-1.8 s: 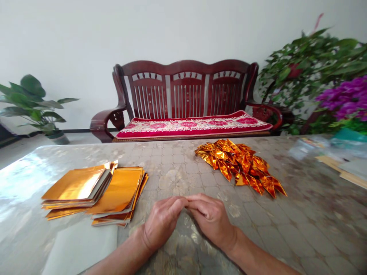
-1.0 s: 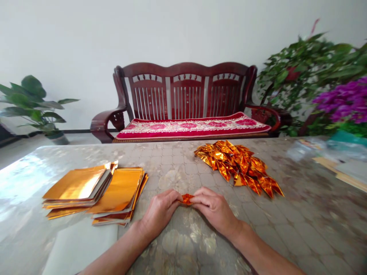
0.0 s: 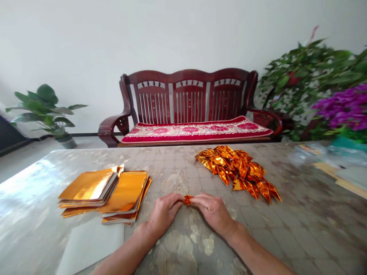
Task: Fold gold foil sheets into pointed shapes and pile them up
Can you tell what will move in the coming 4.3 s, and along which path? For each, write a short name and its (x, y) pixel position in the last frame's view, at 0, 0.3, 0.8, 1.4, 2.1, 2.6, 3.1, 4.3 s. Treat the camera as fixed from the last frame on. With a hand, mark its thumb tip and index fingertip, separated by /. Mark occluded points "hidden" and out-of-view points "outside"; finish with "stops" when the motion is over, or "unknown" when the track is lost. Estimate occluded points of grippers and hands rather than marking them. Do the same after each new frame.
left hand: (182, 202)/(187, 203) (182, 202)/(186, 204) (179, 202)/(183, 207) (179, 201)/(184, 204) (177, 201)/(183, 202) (180, 200)/(186, 199) (178, 201)/(182, 203) (177, 195)/(177, 185)
right hand: (195, 203)/(187, 202) (196, 201)/(188, 202) (195, 202)/(189, 204) (199, 200)/(188, 201) (195, 201)/(189, 203) (195, 201)/(188, 201) (198, 200)/(189, 201) (201, 196)/(193, 196)

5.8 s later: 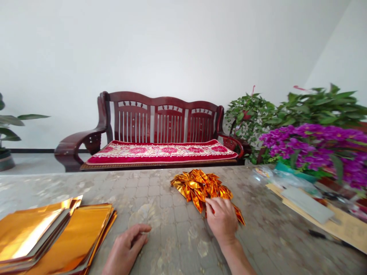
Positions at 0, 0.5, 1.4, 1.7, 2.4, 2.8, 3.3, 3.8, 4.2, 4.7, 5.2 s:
folded pointed gold foil piece: hidden (185, 204) (155, 237) (157, 237) (156, 232) (154, 220) (150, 224) (144, 232) (147, 232) (146, 234) (143, 235)
left hand: (147, 235)/(150, 232) (146, 228)/(147, 217) (151, 231)/(156, 233) (151, 234)/(157, 237) (150, 230)/(157, 228) (148, 230)/(153, 218) (146, 224)/(147, 221) (147, 222)/(143, 227) (147, 223)/(142, 231) (147, 225)/(142, 231) (145, 223)/(143, 228)
right hand: (209, 201)/(206, 200) (196, 210)/(191, 210) (163, 234)/(158, 233) (164, 230)/(158, 234) (162, 232)/(159, 228) (161, 226)/(158, 223) (157, 224)/(152, 227) (151, 229)/(144, 234) (157, 226)/(151, 233) (156, 227)/(151, 229) (154, 228)/(149, 231)

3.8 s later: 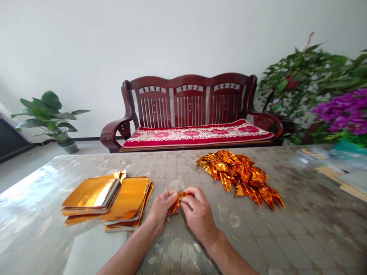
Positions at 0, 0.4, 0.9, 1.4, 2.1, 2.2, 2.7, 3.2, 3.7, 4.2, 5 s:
right hand: (185, 199)/(180, 203) (190, 198)/(185, 203) (189, 199)/(185, 200) (187, 199)/(184, 201) (184, 199)/(181, 203) (183, 199)/(181, 202) (183, 197)/(178, 200) (185, 197)/(180, 200) (185, 199)/(180, 201) (188, 195)/(182, 197) (196, 202)/(187, 205)

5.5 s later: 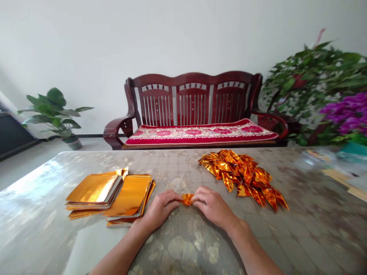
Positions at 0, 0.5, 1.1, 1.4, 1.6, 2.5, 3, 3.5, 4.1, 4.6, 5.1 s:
folded pointed gold foil piece: (187, 199) (185, 199) (186, 196) (194, 185) (224, 176) hidden hidden hidden hidden hidden hidden
left hand: (180, 203)/(185, 202) (178, 201)/(180, 205) (177, 199)/(180, 202) (176, 198)/(176, 186) (174, 196)/(176, 186) (178, 202)/(182, 205) (177, 202)/(181, 207) (180, 205)/(188, 206) (129, 206)/(136, 198) (131, 199)/(133, 204) (135, 230)/(141, 196)
right hand: (195, 201)/(190, 205) (192, 199)/(188, 202) (195, 198)/(190, 199) (206, 188)/(200, 189) (230, 179)/(224, 177) (244, 184)/(239, 183) (241, 185)/(237, 179) (205, 195)/(198, 196) (197, 201)/(193, 205) stops

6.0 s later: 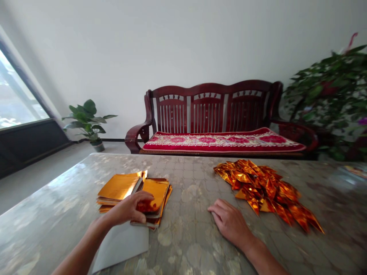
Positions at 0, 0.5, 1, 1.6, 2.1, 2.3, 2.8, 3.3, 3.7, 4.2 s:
gold foil sheet with white back: (153, 196) (153, 196) (153, 196) (153, 196) (153, 196) (153, 196) (153, 196) (154, 195) (177, 202) (206, 203)
left hand: (146, 219)/(153, 199) (146, 219)/(153, 200) (147, 219)/(152, 203) (147, 220)/(147, 209) (144, 220)/(148, 208) (145, 219)/(148, 208) (145, 220)/(149, 207) (147, 216)/(149, 207) (184, 217)/(181, 222) (193, 218)/(195, 222)
right hand: (215, 210)/(209, 212) (216, 210)/(209, 212) (215, 210)/(209, 212) (215, 210)/(209, 212) (216, 210)/(209, 212) (215, 210)/(209, 212) (215, 210)/(209, 212) (216, 210)/(209, 212) (211, 223)/(202, 208) (219, 215)/(212, 218)

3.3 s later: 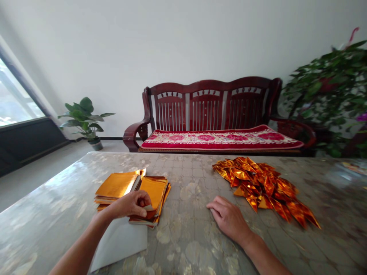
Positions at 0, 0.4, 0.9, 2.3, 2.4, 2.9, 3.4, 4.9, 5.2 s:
gold foil sheet with white back: (151, 194) (174, 200) (202, 201) (202, 215) (202, 213) (203, 205) stops
left hand: (145, 214)/(147, 206) (182, 215)/(180, 220) (192, 215)/(194, 219) (183, 206)/(190, 210) (183, 205)/(190, 206) (190, 219)/(199, 209) (192, 219)/(198, 215) (194, 213)/(188, 219) (194, 213)/(188, 219)
right hand: (214, 207)/(207, 209) (209, 220)/(201, 206) (217, 213)/(211, 215) (218, 208)/(213, 195) (220, 206)/(215, 194) (212, 215)/(208, 217) (212, 221)/(211, 222) (216, 216)/(221, 222) (216, 216)/(222, 223)

